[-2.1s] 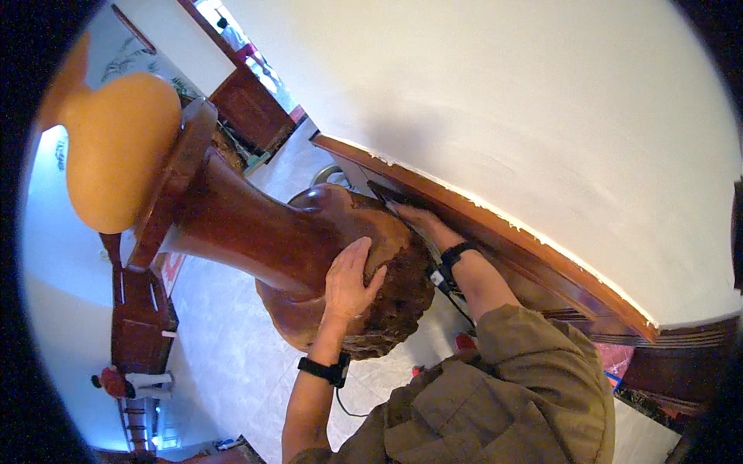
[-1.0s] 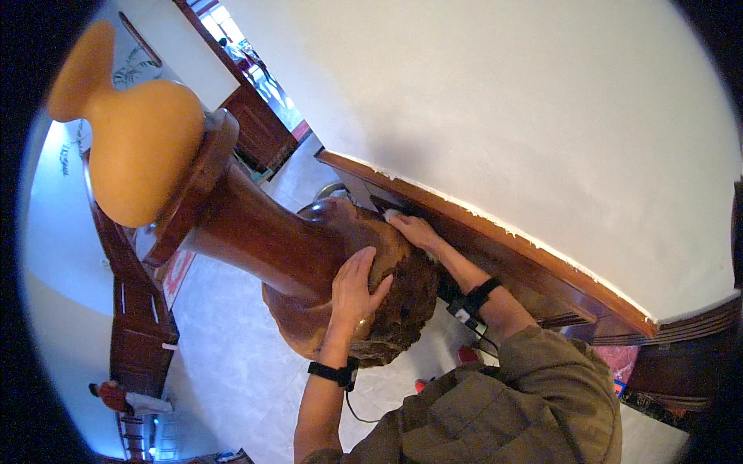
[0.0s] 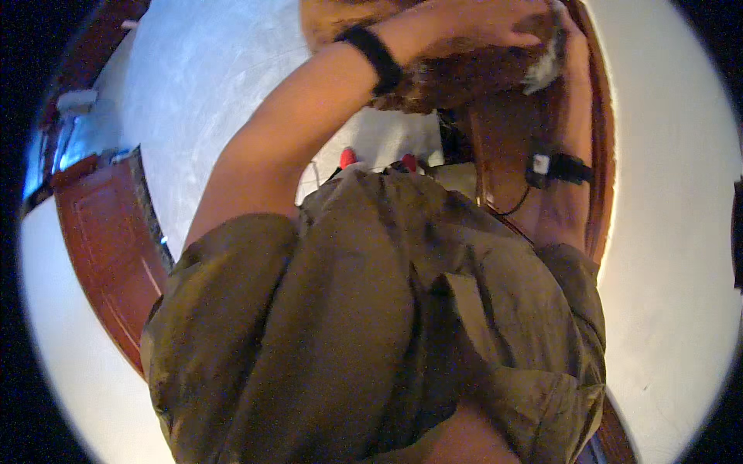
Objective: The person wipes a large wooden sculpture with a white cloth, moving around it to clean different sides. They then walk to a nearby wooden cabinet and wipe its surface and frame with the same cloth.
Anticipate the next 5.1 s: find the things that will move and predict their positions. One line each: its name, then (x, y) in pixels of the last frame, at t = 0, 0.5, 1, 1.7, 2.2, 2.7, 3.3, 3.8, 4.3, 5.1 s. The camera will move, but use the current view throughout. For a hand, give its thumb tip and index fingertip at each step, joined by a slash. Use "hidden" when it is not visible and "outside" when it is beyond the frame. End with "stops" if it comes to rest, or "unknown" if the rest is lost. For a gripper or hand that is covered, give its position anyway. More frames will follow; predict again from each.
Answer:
white cloth: (546, 64) hidden hidden outside outside (542, 30) (510, 68) (525, 47) (526, 42) (530, 37)
left hand: (533, 39)/(539, 10) (533, 50)/(531, 25) (538, 42)/(532, 24) (532, 14)/(531, 1) outside outside outside outside outside outside
right hand: (552, 22)/(539, 18) outside (544, 16)/(525, 15) outside outside outside (540, 51)/(531, 54) (535, 32)/(551, 29) (524, 22)/(549, 18) (526, 20)/(548, 15)

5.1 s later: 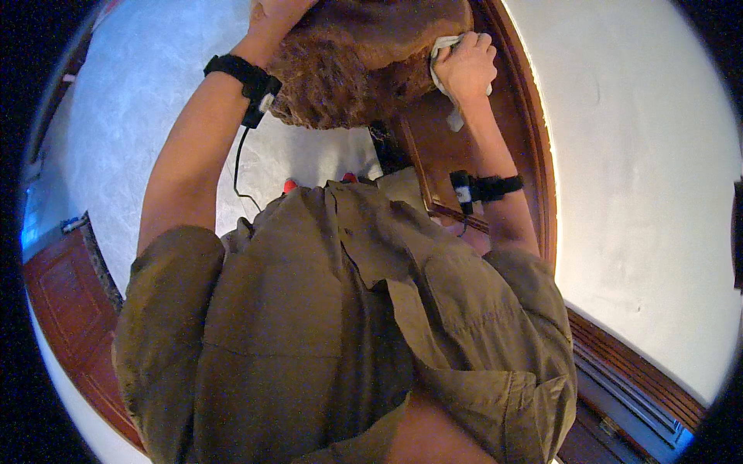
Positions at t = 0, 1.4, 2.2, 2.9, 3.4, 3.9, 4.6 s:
white cloth: (447, 67) outside (345, 44) (462, 27) (465, 5) (395, 27) (327, 20)
left hand: outside outside outside outside outside outside (268, 12)/(280, 7)
right hand: (443, 49)/(467, 40) outside (334, 54)/(335, 20) outside outside (398, 4)/outside outside

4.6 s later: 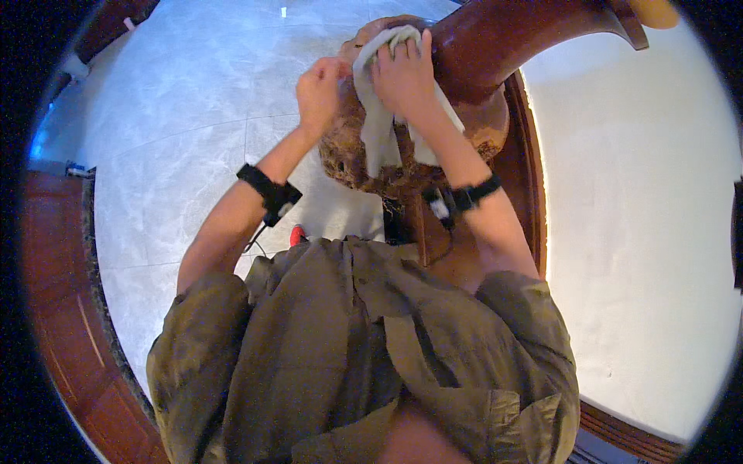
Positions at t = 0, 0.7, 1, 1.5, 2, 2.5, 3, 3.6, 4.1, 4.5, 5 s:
white cloth: (387, 93) (402, 56) (408, 44) (408, 67) (407, 100) (406, 145) (553, 218) (490, 230) (501, 115) (494, 113) (485, 129)
left hand: (339, 67)/(349, 64) (409, 47)/(410, 35) (431, 38)/(438, 34) (417, 31)/(418, 23) (402, 28)/(396, 22) (449, 121)/(445, 129) (607, 180)/(599, 187) (520, 138)/(523, 129) (459, 130)/(471, 125) (462, 129)/(474, 125) (453, 97)/(456, 87)
right hand: (378, 65)/(391, 47) (488, 111)/(500, 98) (487, 109)/(499, 98) (494, 105)/(505, 93) (495, 110)/(504, 99) (493, 114)/(504, 104) (502, 212)/(475, 189) (508, 220)/(505, 209) (495, 99)/(509, 97) (501, 83)/(503, 92) (474, 120)/(498, 110)

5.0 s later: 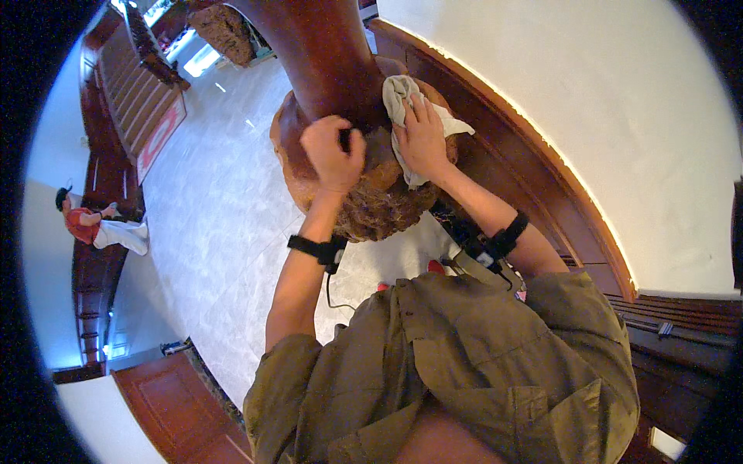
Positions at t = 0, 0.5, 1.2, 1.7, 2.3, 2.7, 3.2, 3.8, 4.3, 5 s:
white cloth: (413, 122) (460, 97) (461, 93) (469, 112) (480, 152) (477, 168) (473, 181) (483, 143) (321, 237) (243, 285)
left hand: (351, 132)/(342, 124) (335, 127)/(317, 120) (353, 139)/(334, 131) (351, 139)/(334, 130) (342, 140)/(327, 132) (342, 143)/(328, 133) (345, 140)/(329, 131) (316, 183)/(321, 173) (318, 398)/(326, 393) (352, 390)/(355, 389)
right hand: (398, 124)/(406, 97) (427, 66)/(422, 60) (451, 77)/(464, 80) (455, 91)/(458, 93) (472, 125)/(461, 136) (481, 144)/(468, 153) (485, 153)/(471, 160) (473, 113)/(466, 121) (310, 212)/(306, 222) (307, 233)/(320, 229)

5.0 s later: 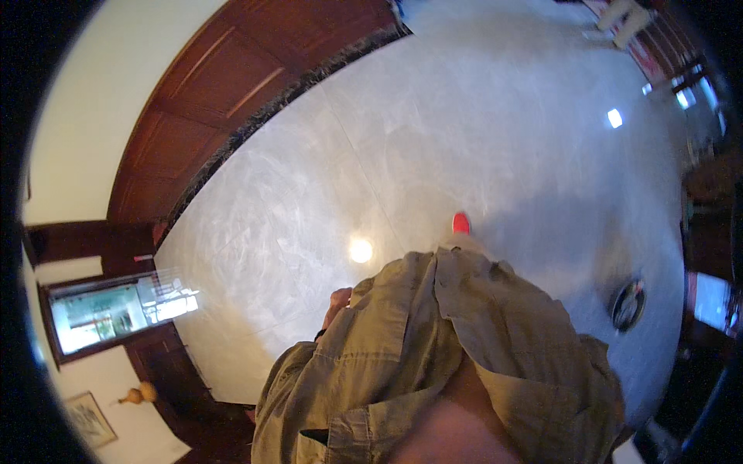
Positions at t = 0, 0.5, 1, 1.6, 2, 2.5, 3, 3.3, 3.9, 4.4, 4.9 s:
white cloth: (513, 220) (481, 130) (466, 108) (402, 2) outside outside outside outside outside outside outside
left hand: (354, 288)/(355, 287) (350, 224)/(353, 226) (288, 161)/(290, 162) (307, 19)/(306, 19) outside outside outside outside outside outside outside
right hand: (542, 292)/(539, 301) (472, 126)/(482, 131) (475, 99)/(478, 106) (400, 1)/outside outside outside outside outside outside outside outside

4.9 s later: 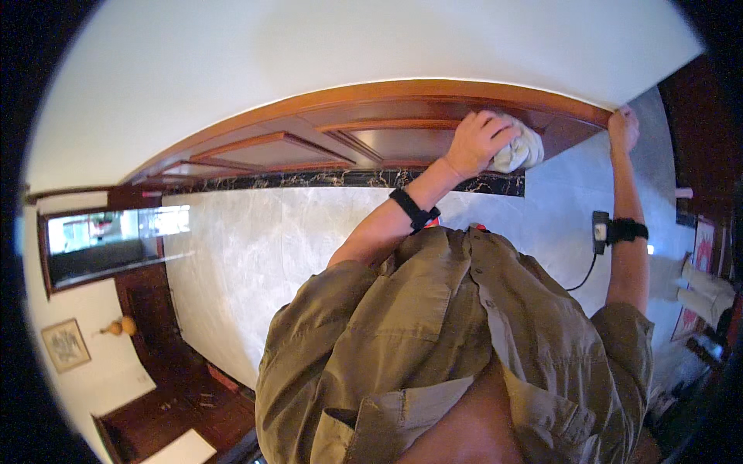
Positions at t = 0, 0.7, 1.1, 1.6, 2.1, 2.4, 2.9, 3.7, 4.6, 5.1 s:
white cloth: (513, 145) (336, 134) (463, 134) (554, 150) (401, 127) (345, 122) (329, 105) (255, 119) (231, 131) (198, 142)
left hand: (499, 143)/(512, 129) (326, 125)/(317, 122) (463, 134)/(466, 127) (551, 157)/(549, 152) (382, 117)/(389, 114) (313, 113)/(322, 105) (285, 102)/(311, 81) (338, 322)/(340, 323) (350, 306)/(352, 305) (341, 310)/(344, 309)
right hand: (621, 105)/(623, 107) (623, 107)/(627, 111) (623, 106)/(624, 108) (622, 104)/(622, 107) (615, 98)/(615, 103) (594, 125)/(605, 119) (357, 115)/(321, 103) (257, 133)/(233, 122) (225, 128)/(211, 129) (191, 142)/(185, 140)

